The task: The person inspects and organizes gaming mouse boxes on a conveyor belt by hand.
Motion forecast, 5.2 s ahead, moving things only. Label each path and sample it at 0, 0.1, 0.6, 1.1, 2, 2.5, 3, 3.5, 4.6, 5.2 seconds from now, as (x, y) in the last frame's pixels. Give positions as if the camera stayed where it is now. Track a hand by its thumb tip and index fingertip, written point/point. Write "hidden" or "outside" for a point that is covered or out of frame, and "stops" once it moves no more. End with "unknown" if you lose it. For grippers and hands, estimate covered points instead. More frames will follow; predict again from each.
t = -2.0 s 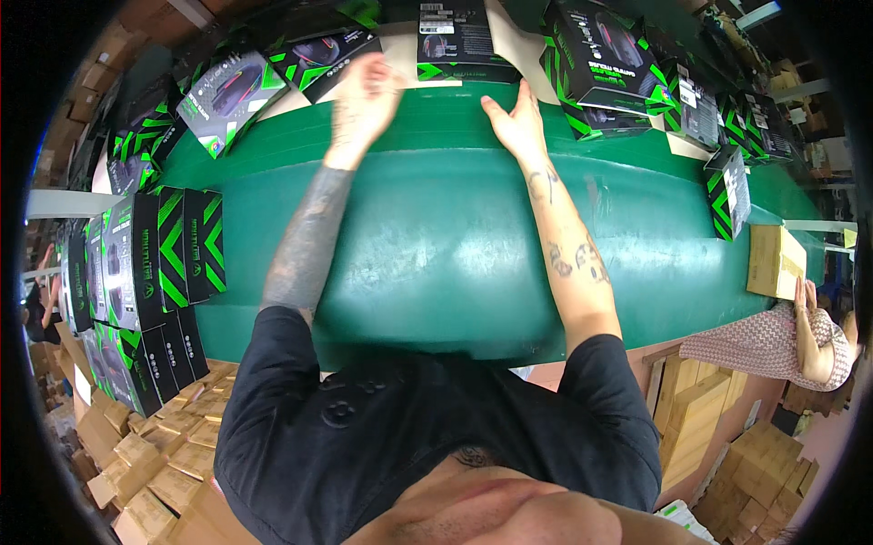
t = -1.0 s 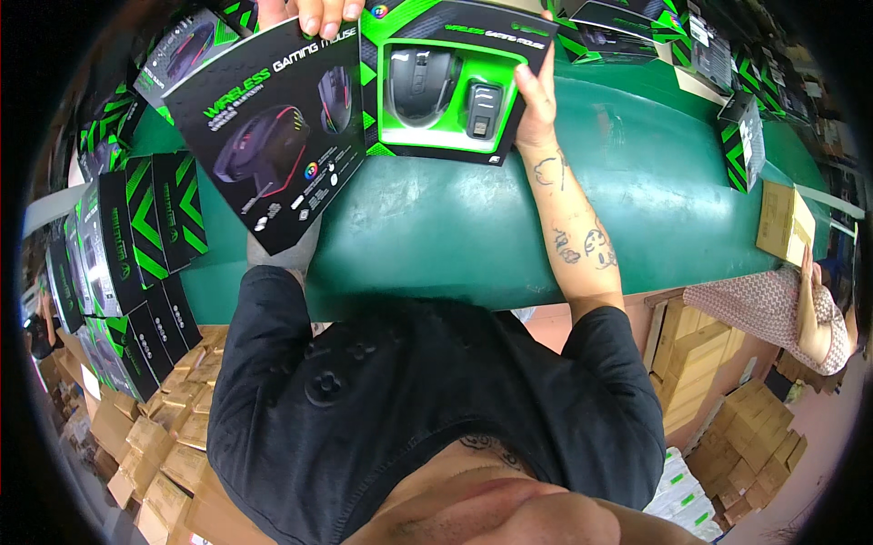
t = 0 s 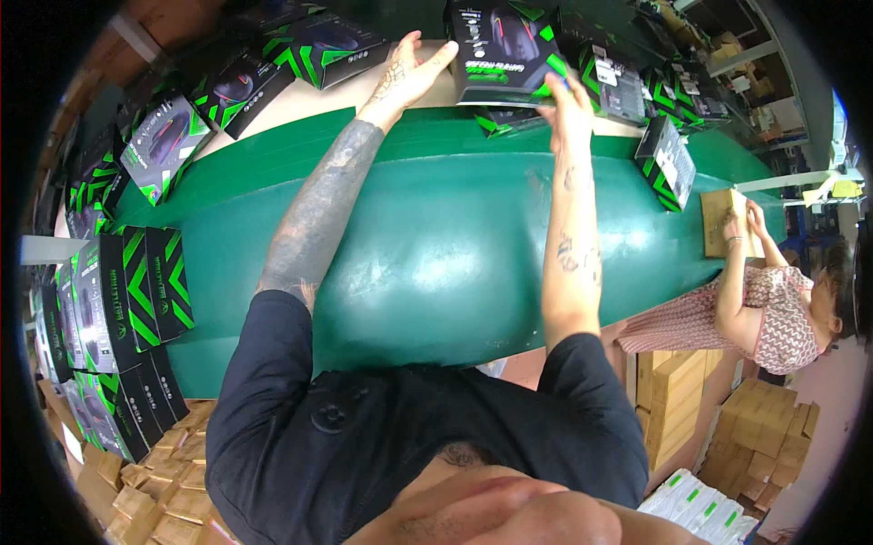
black and green gaming mouse box: (506, 52) (494, 61) (440, 165) (424, 193) (279, 36) hidden hidden hidden hidden hidden
black and green gaming mouse box: hidden hidden (500, 74) (494, 67) (484, 56) (441, 115) (425, 159) (416, 142) (235, 76) (235, 76)
black and green gaming mouse box: (511, 120) (511, 120) (511, 120) (511, 120) (511, 120) (511, 120) (511, 120) (511, 120) (442, 180) (441, 198)
left hand: (454, 46)/(415, 31) (436, 37)/(400, 15) (393, 102)/(393, 77) (373, 139)/(375, 128) (401, 84)/(376, 52) (421, 60)/(418, 30) (320, 237)/(309, 221) (368, 73)/(362, 55) (442, 104)/(433, 91) (366, 165)/(365, 147)
right hand: (546, 77)/(559, 72) (525, 110)/(548, 91) (443, 112)/(457, 86) (550, 135)/(519, 116) (516, 78)/(523, 70) (465, 153)/(495, 116) (484, 157)/(474, 135) (518, 141)/(471, 130) (502, 115)/(495, 101) (488, 173)/(483, 112)

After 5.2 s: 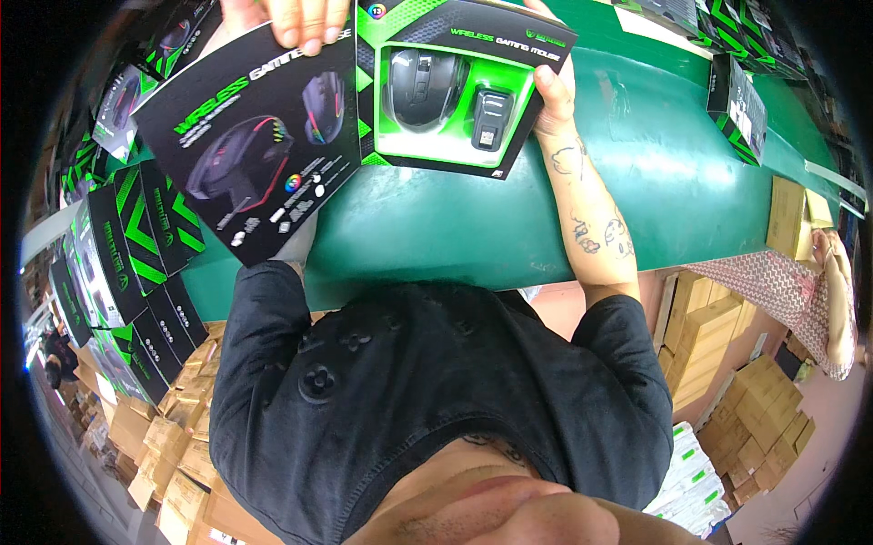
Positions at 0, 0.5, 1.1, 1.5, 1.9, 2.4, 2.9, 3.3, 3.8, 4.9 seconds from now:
black and green gaming mouse box: (457, 93) (505, 22) outside outside stops
black and green gaming mouse box: (662, 11) (662, 11) outside outside outside (509, 36) (474, 51) (499, 34) outside outside
black and green gaming mouse box: hidden (740, 22) (740, 22) (740, 22) (740, 22) (740, 22) (740, 22) (740, 22) (740, 22) outside
left hand: (377, 53)/(377, 33) (387, 9)/outside outside (422, 3)/outside outside outside (342, 38)/(349, 16) outside (417, 12)/outside (492, 38)/outside
right hand: (539, 68)/outside (575, 6)/outside (666, 7)/(682, 31) outside outside (528, 61)/(560, 13) (556, 56)/(558, 15) (575, 44)/(550, 24) outside outside

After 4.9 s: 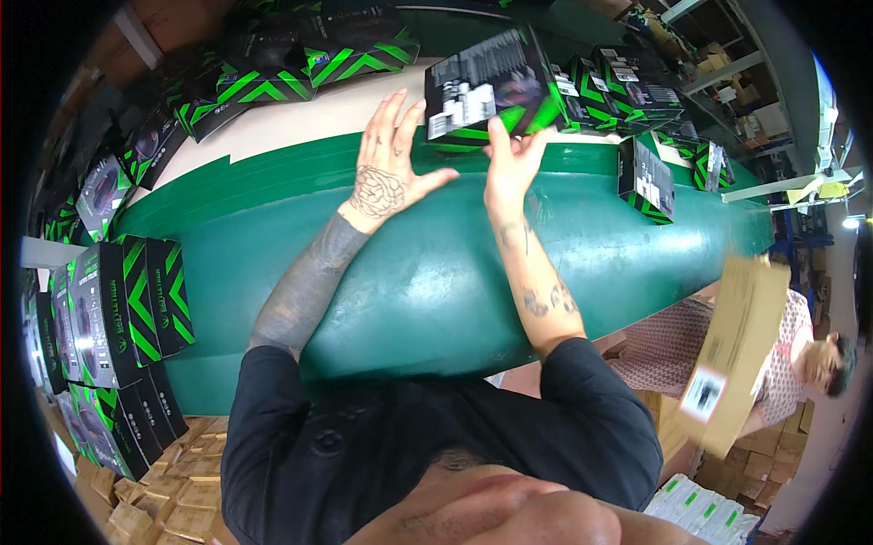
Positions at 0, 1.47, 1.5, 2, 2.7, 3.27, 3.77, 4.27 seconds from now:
black and green gaming mouse box: (488, 89) (444, 194) (440, 186) (453, 99) (447, 87) stops
black and green gaming mouse box: (638, 84) (638, 84) (638, 84) (632, 75) (645, 120) (466, 192) stops
black and green gaming mouse box: (593, 93) (593, 93) (593, 93) (593, 93) (593, 93) (593, 93) (593, 93) (565, 104)
left hand: (448, 168)/(421, 100) (397, 131)/(365, 108) (392, 126)/(358, 107) (409, 160)/(417, 119) (422, 166)/(421, 133) (434, 123)/(423, 100) (393, 119)/(418, 107) (394, 112)/(421, 123)
right hand: (494, 124)/(514, 112) (474, 168)/(472, 142) (456, 168)/(472, 140) (582, 105)/(619, 77) (656, 174)/(678, 168) (476, 195)/(504, 147) (508, 131)/(498, 121) (501, 143)/(502, 117)

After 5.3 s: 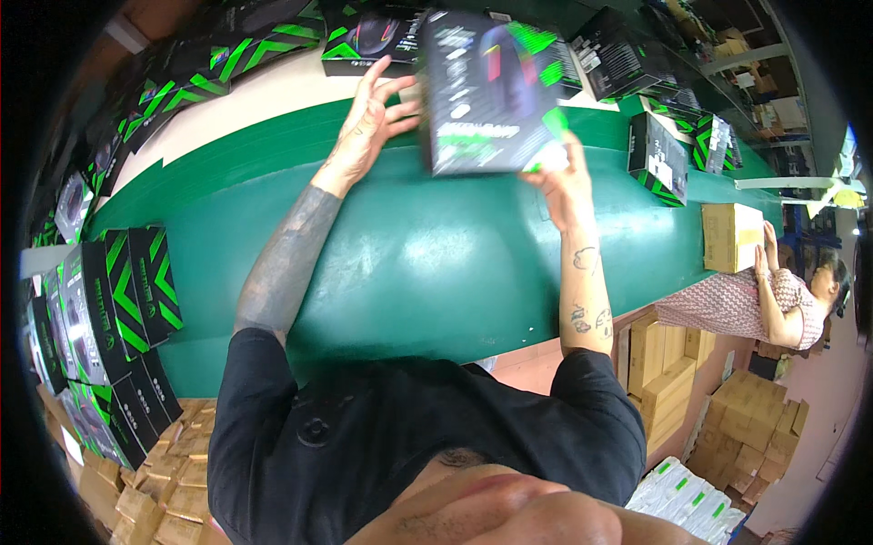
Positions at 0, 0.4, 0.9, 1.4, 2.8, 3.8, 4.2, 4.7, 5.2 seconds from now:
black and green gaming mouse box: (491, 95) (439, 179) (444, 177) (388, 33) (303, 56) stops
black and green gaming mouse box: (530, 69) (530, 69) (530, 69) (528, 54) (437, 197) (320, 3) (261, 40) stops
black and green gaming mouse box: (617, 57) (617, 57) (617, 57) (617, 57) hidden (586, 51) (435, 151) (436, 193) (428, 186)
left hand: (384, 94)/(379, 61) (392, 103)/(410, 88) (395, 91)/(418, 97) (331, 76)/(310, 75) (402, 106)/(419, 105) (316, 78)/(278, 71) (401, 103)/(392, 77) (389, 101)/(413, 107) (368, 96)/(396, 103)
right hand: (536, 165)/(554, 126) (476, 115)/(479, 114) (499, 132)/(504, 104) (505, 71)/(557, 54) (577, 138)/(544, 133) (585, 54)/(623, 51) (425, 240)/(437, 198) (564, 131)/(527, 124) (478, 125)/(486, 93)

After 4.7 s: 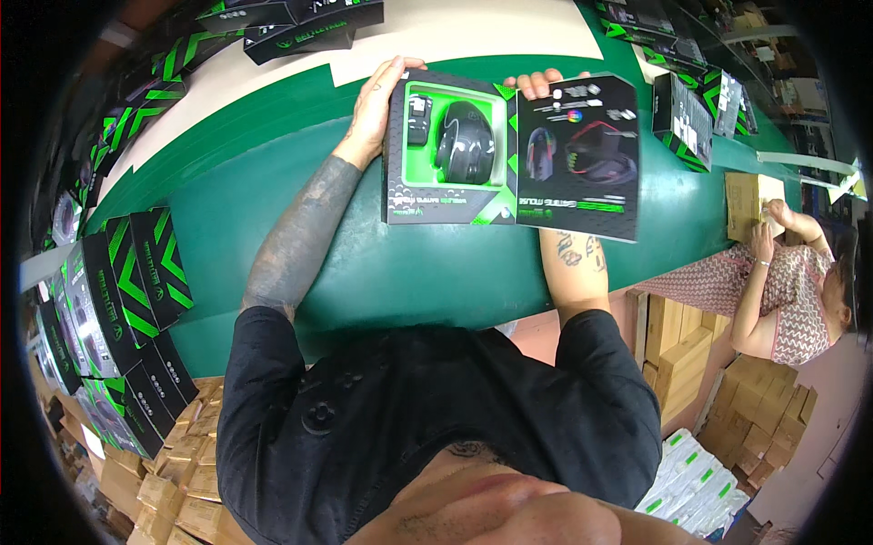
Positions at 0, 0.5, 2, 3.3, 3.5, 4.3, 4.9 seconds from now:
black and green gaming mouse box: (452, 147) (444, 141) outside stops
black and green gaming mouse box: (634, 18) hidden (504, 28) (508, 135) (549, 12) outside outside
black and green gaming mouse box: (682, 121) (682, 121) (682, 121) (682, 121) (682, 121) (693, 130) (716, 122)
left hand: (396, 56)/(422, 62) (374, 53)/(404, 58) (392, 54)/(425, 28) (435, 67)/(463, 45) (369, 32)/(420, 28) (419, 39)/(429, 21) (431, 40)/(416, 11)
right hand: (585, 85)/(547, 77) (494, 77)/(500, 45) (532, 95)/(566, 76) (546, 101)/(524, 55) (596, 29)/(592, 5) (642, 112)/(680, 98) (702, 90)/(721, 71)

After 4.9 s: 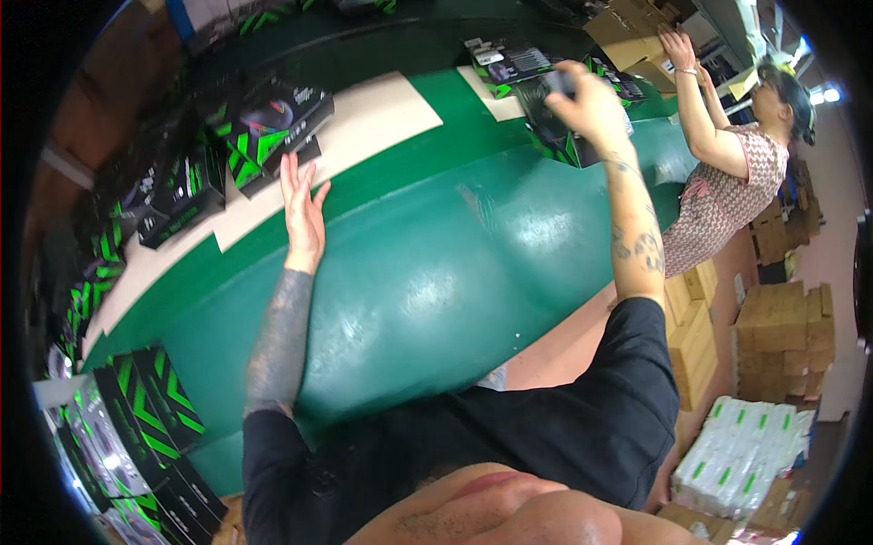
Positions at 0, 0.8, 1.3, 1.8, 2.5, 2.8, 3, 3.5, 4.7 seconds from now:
black and green gaming mouse box: (566, 120) (387, 209) (398, 239) (390, 237) (211, 162) (207, 155) stops
black and green gaming mouse box: (507, 63) (507, 63) (507, 63) (507, 63) (507, 63) (493, 61) (472, 61) (383, 201) (355, 182)
left hand: (301, 179)/(288, 153) (346, 188)/(331, 150) (264, 180)/(317, 186) (339, 182)/(348, 177) (246, 163)/(271, 162) (208, 200)/(262, 186) (263, 174)/(314, 164) (339, 169)/(337, 145) (265, 164)/(277, 162)
right hand: (552, 95)/(563, 64) (418, 146)/(414, 132) (461, 151)/(390, 143) (455, 144)/(386, 161) (408, 139)/(414, 129) (500, 69)/(506, 83) (470, 93)/(498, 84) (387, 168)/(400, 133) (439, 141)/(416, 142)

